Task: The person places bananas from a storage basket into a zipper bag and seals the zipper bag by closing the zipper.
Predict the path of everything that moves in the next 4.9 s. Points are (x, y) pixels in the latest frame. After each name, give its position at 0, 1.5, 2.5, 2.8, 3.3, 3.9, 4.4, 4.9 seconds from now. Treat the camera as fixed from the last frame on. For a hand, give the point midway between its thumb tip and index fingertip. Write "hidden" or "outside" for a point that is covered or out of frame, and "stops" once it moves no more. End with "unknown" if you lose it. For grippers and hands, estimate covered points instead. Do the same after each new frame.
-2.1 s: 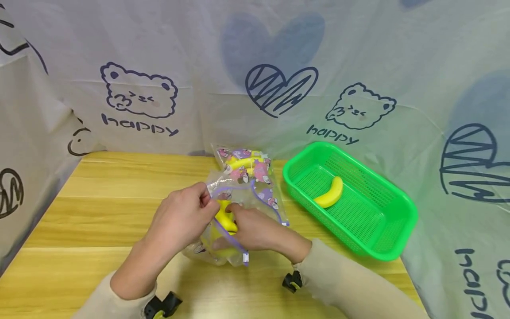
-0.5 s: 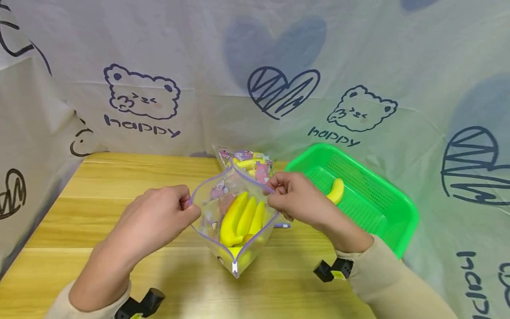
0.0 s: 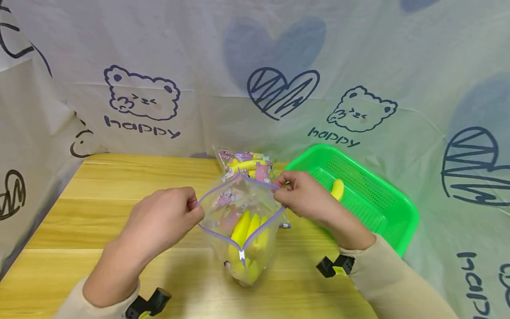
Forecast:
single yellow banana: (337, 191) (332, 197) (327, 194) (327, 194) (325, 194) (329, 186) (330, 161) (290, 178)
left hand: (194, 210) (206, 199) (204, 200) (205, 201) (207, 201) (207, 200) (205, 201) (212, 201)
right hand: (273, 195) (333, 193) (332, 202) (329, 200) (329, 203) (331, 189) (333, 175) (305, 193)

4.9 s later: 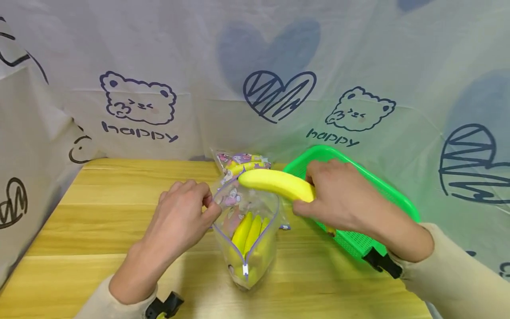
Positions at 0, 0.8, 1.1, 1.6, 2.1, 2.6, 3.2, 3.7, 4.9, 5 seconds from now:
clear printed zipper bag with purple zip: (246, 232) (258, 243) (261, 245) (258, 243) (250, 239) (251, 237) (249, 230) (246, 228) (238, 228) (235, 228)
single yellow banana: (285, 184) (259, 222) (254, 217) (248, 222) (246, 227) (257, 238) (257, 238) (263, 242) (250, 245) (247, 247)
bunch of yellow bananas: (249, 241) (249, 241) (249, 241) (249, 241) (249, 241) (249, 241) (249, 241) (244, 246) (228, 238) (224, 236)
left hand: (209, 206) (230, 216) (233, 216) (228, 214) (223, 210) (218, 205) (218, 196) (221, 191) (178, 228) (175, 223)
right hand: (302, 196) (272, 229) (266, 229) (260, 230) (260, 239) (251, 214) (267, 162) (262, 174) (287, 184) (289, 189)

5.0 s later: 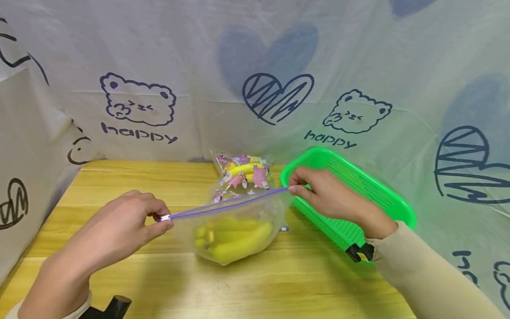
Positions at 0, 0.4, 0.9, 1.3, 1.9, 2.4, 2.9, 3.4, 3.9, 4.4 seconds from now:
single yellow banana: (246, 245) (244, 249) (244, 248) (243, 248) (242, 246) (244, 247) (242, 248) stops
left hand: (175, 223) (175, 204) (173, 199) (171, 199) (173, 195) (176, 196) (173, 193) (174, 191) (176, 193) (182, 193)
right hand: (287, 189) (289, 194) (288, 193) (290, 198) (287, 196) (242, 187) (193, 189) (182, 190) (188, 192) (196, 191)

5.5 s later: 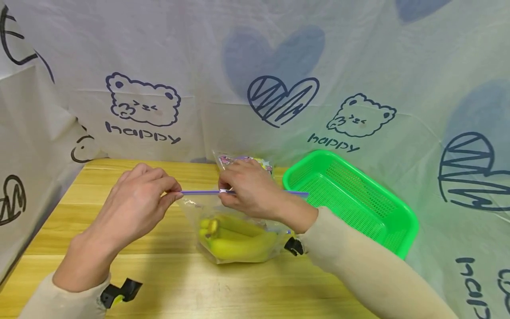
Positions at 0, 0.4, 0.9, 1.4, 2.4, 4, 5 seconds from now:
clear printed zipper bag with purple zip: (239, 228) (237, 227) (237, 228) (235, 228) (221, 230) (144, 232) (165, 269)
single yellow banana: (246, 249) (245, 248) (245, 249) (242, 250) (230, 252) (160, 245) hidden
bunch of yellow bananas: (228, 231) (226, 231) (226, 231) (224, 232) (211, 234) (138, 235) (151, 245)
left hand: (181, 193) (178, 194) (177, 195) (173, 196) (153, 203) unknown
right hand: (224, 191) (242, 191) (262, 193) (278, 193) (273, 197) (212, 217) (231, 267)

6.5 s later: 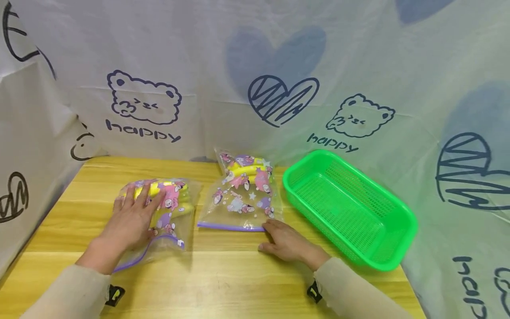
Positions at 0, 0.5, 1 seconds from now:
clear printed zipper bag with purple zip: (156, 220) (154, 224) (152, 204)
bunch of yellow bananas: (155, 196) (152, 202) (153, 181)
left hand: (165, 208) (176, 216) (174, 195)

